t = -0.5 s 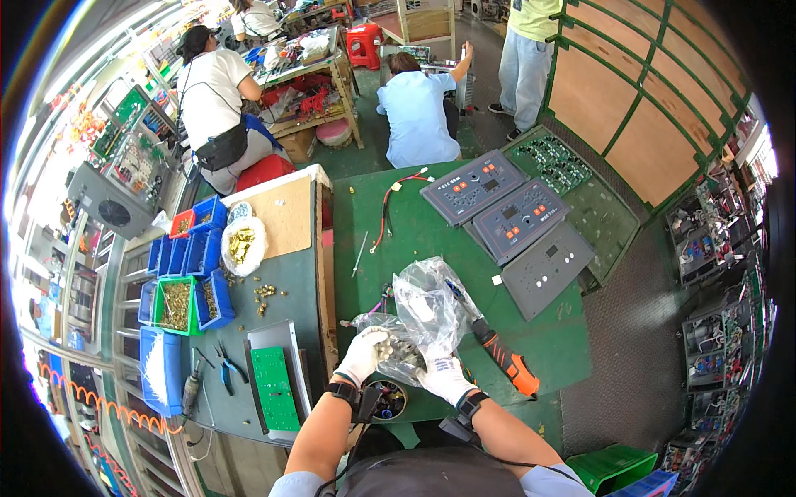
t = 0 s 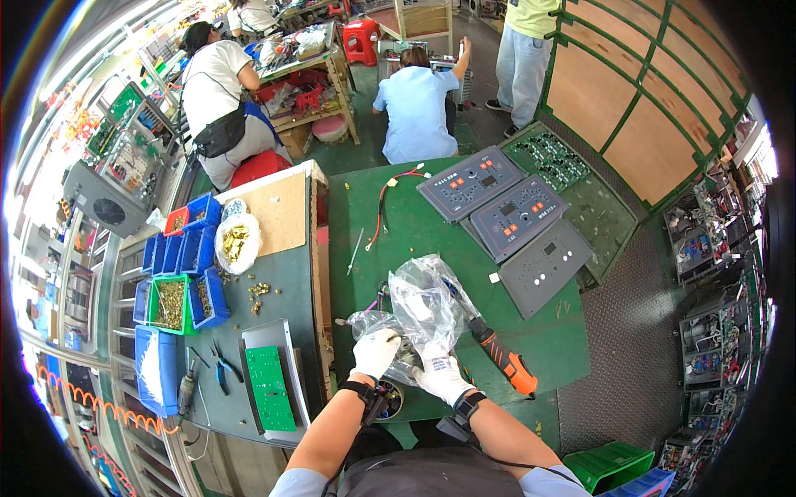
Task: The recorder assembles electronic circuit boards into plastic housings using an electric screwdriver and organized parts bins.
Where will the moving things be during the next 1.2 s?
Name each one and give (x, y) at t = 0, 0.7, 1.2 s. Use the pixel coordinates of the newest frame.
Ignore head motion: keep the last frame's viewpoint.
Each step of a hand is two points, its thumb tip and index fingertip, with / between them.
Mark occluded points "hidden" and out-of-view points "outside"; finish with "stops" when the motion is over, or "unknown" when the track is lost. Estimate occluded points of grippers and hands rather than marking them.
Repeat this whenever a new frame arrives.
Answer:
left hand: (401, 341)/(397, 337) (365, 333)/(357, 344) (266, 418)/(271, 426)
right hand: (411, 370)/(421, 346) (411, 367)/(412, 346) (418, 380)/(418, 378)

